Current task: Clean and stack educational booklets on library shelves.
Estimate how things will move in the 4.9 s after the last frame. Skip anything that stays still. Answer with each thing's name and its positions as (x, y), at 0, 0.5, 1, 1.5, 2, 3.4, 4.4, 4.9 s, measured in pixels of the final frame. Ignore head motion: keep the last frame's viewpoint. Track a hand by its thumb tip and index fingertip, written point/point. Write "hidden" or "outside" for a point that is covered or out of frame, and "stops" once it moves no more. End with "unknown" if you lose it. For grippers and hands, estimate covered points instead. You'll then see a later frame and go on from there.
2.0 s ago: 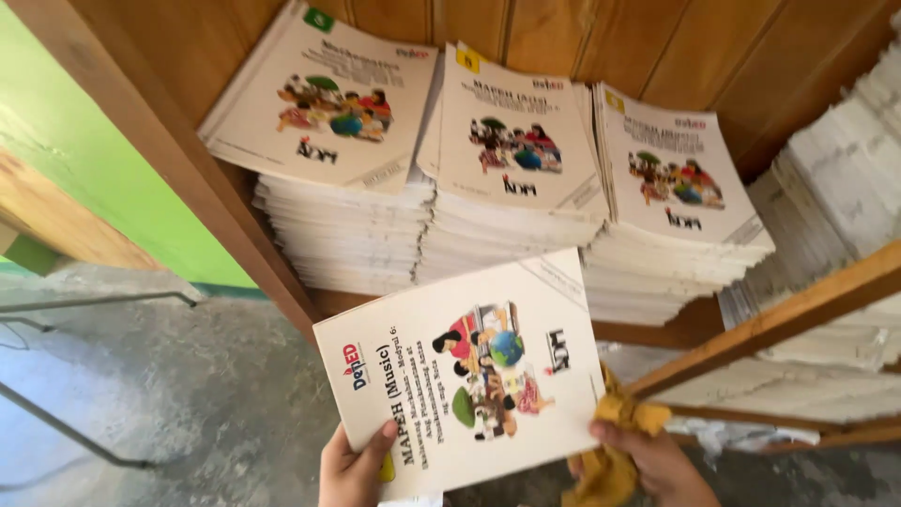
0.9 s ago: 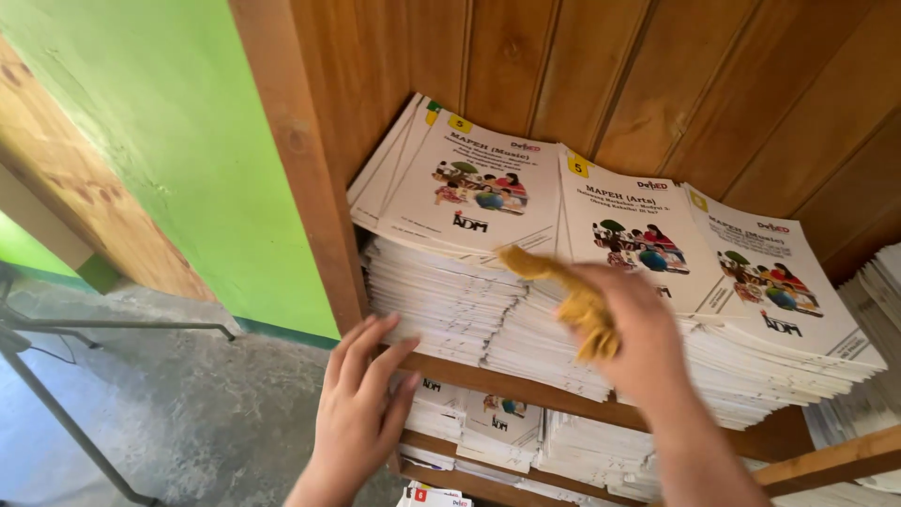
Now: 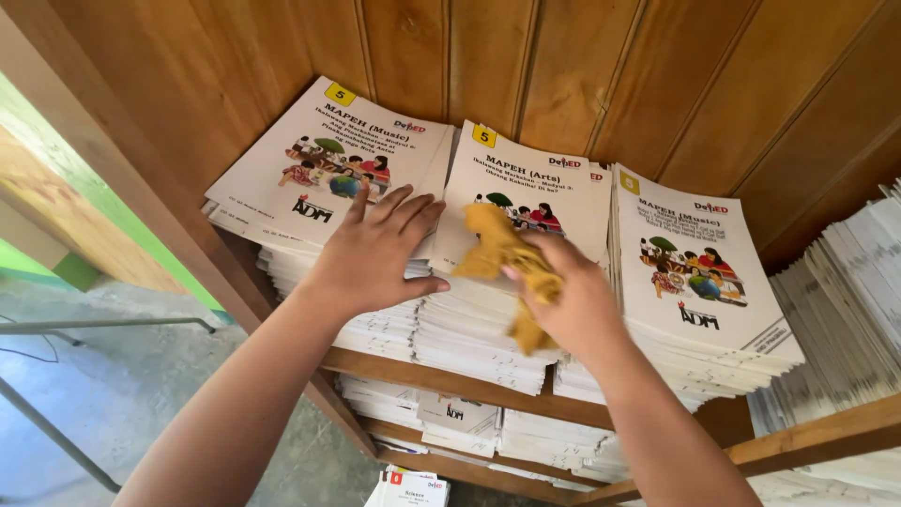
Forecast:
yellow cleaning cloth: (512, 268) (551, 303) (553, 304) (556, 297) stops
MAPEH (Music) booklet with yellow 5 tab: (335, 166) (338, 165) (339, 168) (338, 169) (342, 169) (353, 189) (357, 176) (358, 186)
left hand: (445, 286)/(440, 209) (435, 276)/(430, 215) (428, 275)/(429, 214) (422, 278)/(419, 226) (443, 277)/(429, 240) (313, 192)/(251, 150) (432, 293)/(425, 233) (387, 290)/(374, 209)
right hand: (512, 285)/(522, 241) (538, 320)/(571, 287) (535, 317)/(572, 289) (539, 327)/(573, 281) (547, 319)/(564, 261) (544, 317)/(577, 268) (542, 314)/(577, 271) (544, 309)/(580, 264)

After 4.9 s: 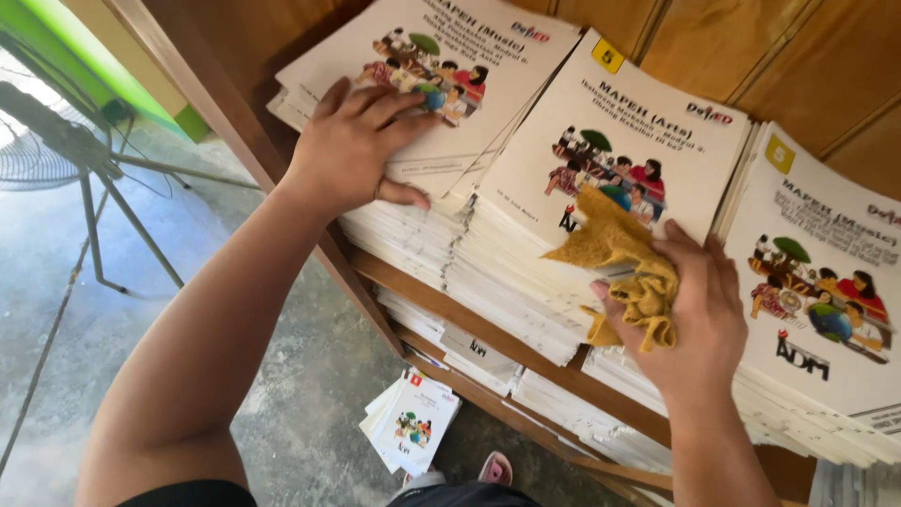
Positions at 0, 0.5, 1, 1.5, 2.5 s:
yellow cleaning cloth: (624, 270) (488, 443) outside (455, 464) (444, 424)
Science booklet with red 6 tab: (415, 422) (415, 422) (415, 422) (418, 424) (427, 457)
left hand: (424, 212)/(433, 114) (351, 366)/(376, 281) (308, 469)/(313, 462) (400, 433)/(386, 421) (409, 459)/(417, 434)

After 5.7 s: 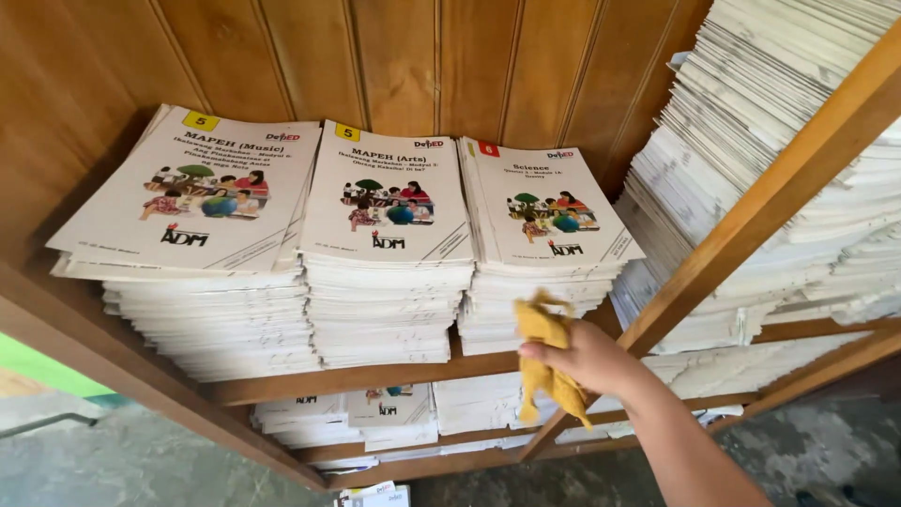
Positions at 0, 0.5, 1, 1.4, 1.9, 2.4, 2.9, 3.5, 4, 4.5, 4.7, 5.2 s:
yellow cleaning cloth: (546, 359) (594, 256) (613, 301) outside outside outside outside (381, 502) outside outside outside outside
Science booklet with red 6 tab: (546, 207) (539, 205) (517, 215) hidden hidden hidden hidden hidden hidden hidden hidden hidden
right hand: (521, 339)/(531, 337) (564, 278)/(599, 247) (592, 313)/(608, 303) outside outside (411, 498)/(409, 496) (394, 495)/(397, 493) outside/(375, 506) outside outside outside outside

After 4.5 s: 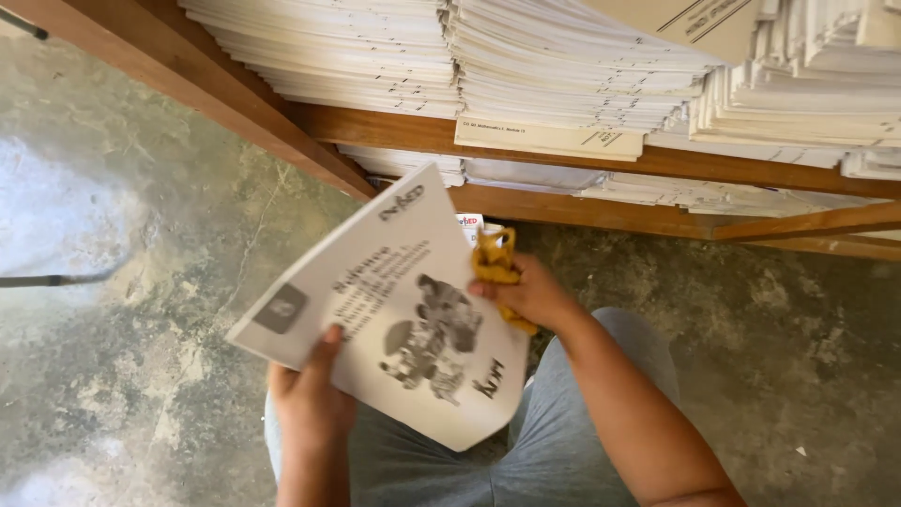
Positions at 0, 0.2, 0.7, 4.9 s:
yellow cleaning cloth: (497, 272) (537, 314) hidden outside
grayscale Science 5 booklet: (401, 313) (368, 305) hidden hidden
left hand: (337, 329)/(322, 311) (261, 315)/(223, 274) unknown
right hand: (477, 290)/(478, 276) (503, 337)/(510, 324) unknown

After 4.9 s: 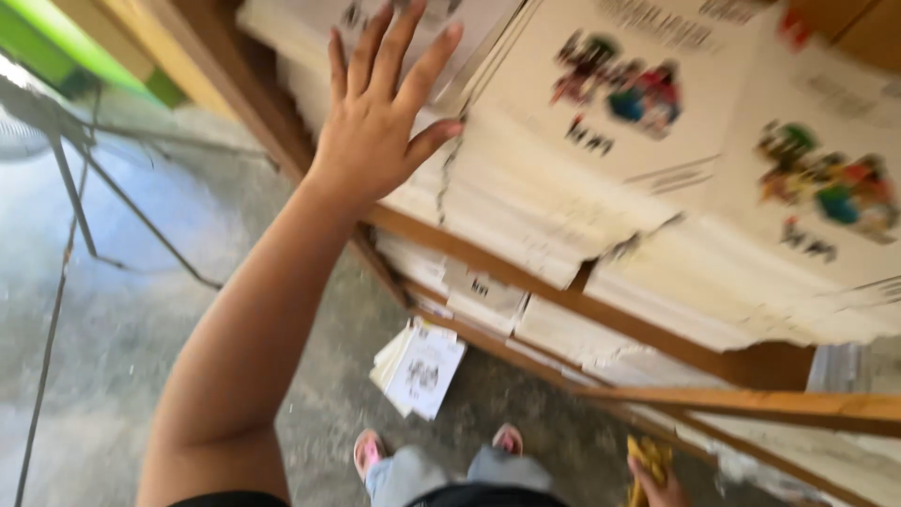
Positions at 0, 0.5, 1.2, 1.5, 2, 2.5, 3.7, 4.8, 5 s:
yellow cleaning cloth: (646, 465) (466, 482) (453, 405) (453, 388) (455, 375) (416, 373) (576, 473) (633, 497) (501, 431)
grayscale Science 5 booklet: (427, 373) (427, 373) (427, 373) (426, 368) (429, 371) (394, 421) (484, 452) (678, 407) (530, 392)
bundle of grayscale Science 5 booklets: hidden hidden hidden hidden hidden hidden (401, 418) (519, 372) (530, 287)
left hand: (464, 136)/(451, 44) (319, 446)/(323, 424) (400, 379)/(392, 365) (407, 377)/(396, 357) (417, 376)/(414, 364) (366, 426)/(379, 394) (392, 434)/(418, 409) (474, 378)/(485, 343) (492, 389)/(508, 356)
right hand: (630, 456)/(647, 453) (481, 448)/(483, 446) (455, 384)/(469, 392) (456, 373)/(465, 374) (457, 365)/(467, 360) (391, 396)/(414, 376) (548, 465)/(570, 449) (622, 495)/(651, 490) (493, 442)/(514, 424)

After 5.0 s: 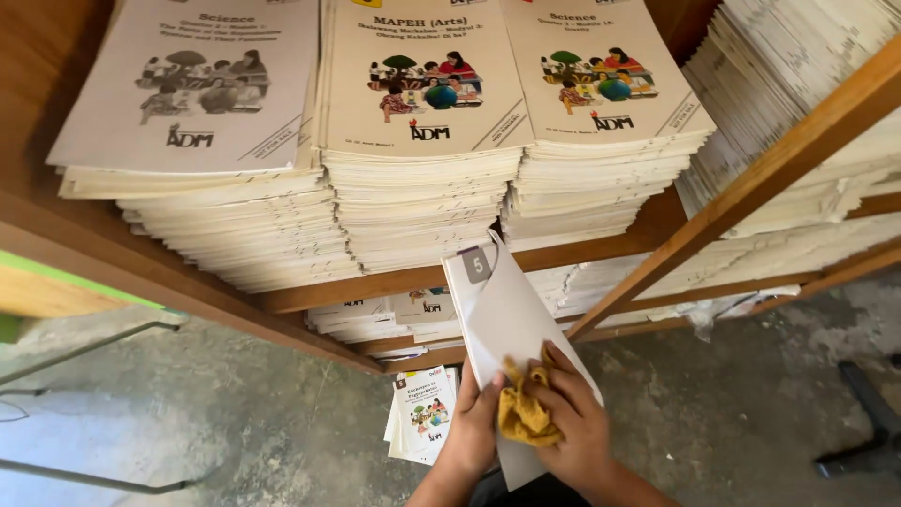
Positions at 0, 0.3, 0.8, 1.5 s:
yellow cleaning cloth: (525, 406) (520, 413) (545, 357) (553, 350)
grayscale Science 5 booklet: (528, 359) (526, 351) (585, 334) (499, 385)
bundle of grayscale Science 5 booklets: (472, 275) (462, 270) (496, 293) (428, 314)
left hand: (496, 379)/(491, 344) (497, 362)/(494, 333) (561, 411)/(558, 378) (516, 416)/(497, 388)
right hand: (525, 419)/(532, 392) (520, 424)/(509, 379) (540, 363)/(526, 318) (555, 376)/(537, 339)

